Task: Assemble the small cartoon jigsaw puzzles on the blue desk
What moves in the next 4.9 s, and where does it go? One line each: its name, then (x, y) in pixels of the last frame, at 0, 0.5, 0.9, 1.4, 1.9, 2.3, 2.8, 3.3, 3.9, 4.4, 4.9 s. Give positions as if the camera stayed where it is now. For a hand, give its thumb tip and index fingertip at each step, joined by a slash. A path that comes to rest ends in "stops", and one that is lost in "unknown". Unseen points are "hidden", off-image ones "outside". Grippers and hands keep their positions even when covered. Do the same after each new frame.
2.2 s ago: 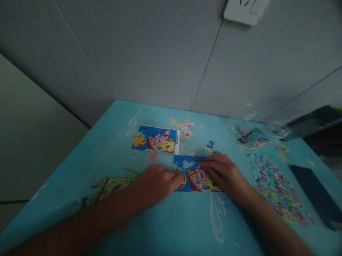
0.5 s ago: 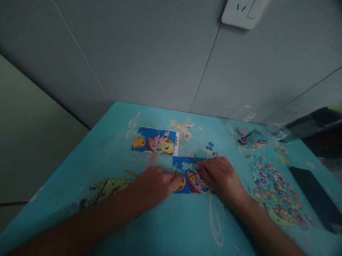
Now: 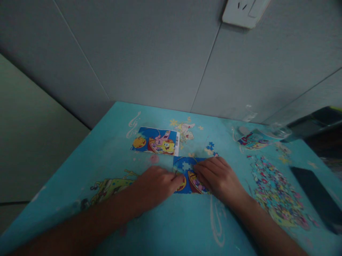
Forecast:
blue and pink jigsaw piece: (215, 154) (215, 154) (215, 154) (215, 154) (216, 153) (216, 155) (217, 155) (202, 165) (198, 166) stops
left hand: (175, 184)/(179, 183) (175, 184)/(179, 183) (174, 184)/(178, 183) (173, 182)/(180, 180) (172, 181)/(181, 179) (171, 180)/(185, 175) (177, 182)/(186, 178) (190, 183)/(194, 174) (197, 189)/(198, 177) (198, 193)/(200, 177) (198, 193)/(200, 177)
right hand: (198, 174)/(195, 170) (198, 177)/(193, 172) (197, 177)/(193, 172) (226, 155)/(222, 152) (218, 157)/(215, 154) (217, 157)/(217, 157) (219, 156)/(214, 154) (204, 167)/(200, 166) (202, 166)/(198, 166) (201, 166)/(197, 165) (212, 155)/(207, 151)

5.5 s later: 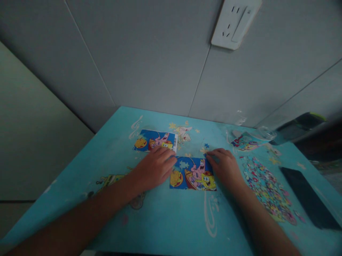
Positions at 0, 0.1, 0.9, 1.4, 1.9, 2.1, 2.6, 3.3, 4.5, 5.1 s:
small blue jigsaw piece: (206, 154) (206, 155) (187, 161) (181, 163) (182, 165) (182, 165) (184, 167) hidden hidden hidden
small blue jigsaw piece: (206, 146) (206, 146) (206, 146) (206, 146) (206, 146) (206, 146) (206, 146) (207, 147) (186, 161) (183, 160)
left hand: (173, 165)/(177, 164) (169, 161)/(174, 159) (184, 176)/(186, 164) (178, 176)/(181, 166) (179, 178)/(182, 168) (179, 177)/(183, 169) stops
right hand: (209, 156)/(207, 155) (209, 156)/(207, 155) (189, 170)/(186, 163) (185, 168)/(181, 164) (185, 167)/(183, 166) (187, 169)/(184, 168) (192, 169)/(189, 168) (207, 149)/(207, 146) (191, 163)/(186, 164) (186, 162)/(180, 160)

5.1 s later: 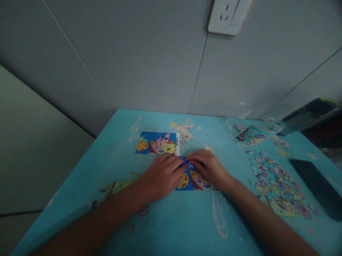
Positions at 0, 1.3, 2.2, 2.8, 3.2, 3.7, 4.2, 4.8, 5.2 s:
small blue jigsaw piece: (186, 161) (197, 162) (199, 161) (192, 163) (190, 164) (190, 163) (189, 164) hidden hidden
right hand: (190, 162)/(184, 160) (200, 167)/(196, 162) (201, 162)/(198, 160) (193, 164)/(190, 164) (193, 165)/(190, 164) (194, 169)/(190, 165) (192, 173)/(191, 164) (195, 177)/(192, 169) (194, 179)/(190, 174)

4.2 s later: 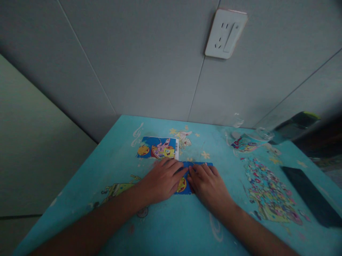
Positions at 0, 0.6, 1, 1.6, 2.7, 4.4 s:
blue cartoon jigsaw puzzle: (192, 178) (192, 178) (192, 178) (194, 177) (196, 179) (198, 133)
left hand: (181, 181)/(190, 171) (180, 181)/(189, 171) (186, 179)/(187, 172) (185, 184)/(187, 172) (178, 184)/(191, 172) (198, 140)/(197, 134)
right hand: (190, 178)/(189, 169) (193, 181)/(190, 174) (192, 183)/(187, 179) (206, 182)/(198, 174) (199, 174)/(192, 171) (202, 143)/(201, 134)

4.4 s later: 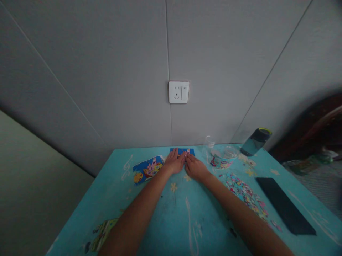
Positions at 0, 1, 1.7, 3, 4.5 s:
blue cartoon reference card: (150, 169) (149, 170) (154, 160) stops
curled pastel cartoon reference card: (221, 161) (221, 161) (223, 162) (128, 191) (136, 194)
left hand: (184, 161)/(183, 155) (178, 162)/(180, 152) (149, 171)/(153, 167) (122, 185)/(114, 175) (186, 214)/(193, 208)
right hand: (186, 165)/(185, 156) (185, 159)/(185, 157) (230, 166)/(228, 161) (238, 198)/(242, 184) (212, 209)/(207, 202)

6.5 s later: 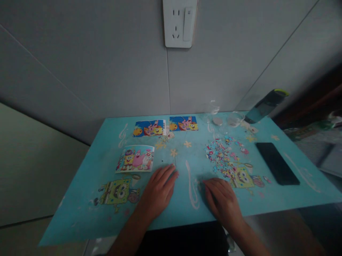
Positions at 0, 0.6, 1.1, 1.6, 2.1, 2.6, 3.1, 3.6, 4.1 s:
right hand: (208, 192)/(202, 184) (225, 176)/(223, 170) (221, 170)/(219, 167) (194, 163)/(193, 163) (193, 162)/(191, 164) (192, 163)/(191, 165) (189, 164)/(189, 168) (188, 166)/(187, 170) (186, 168)/(186, 172)

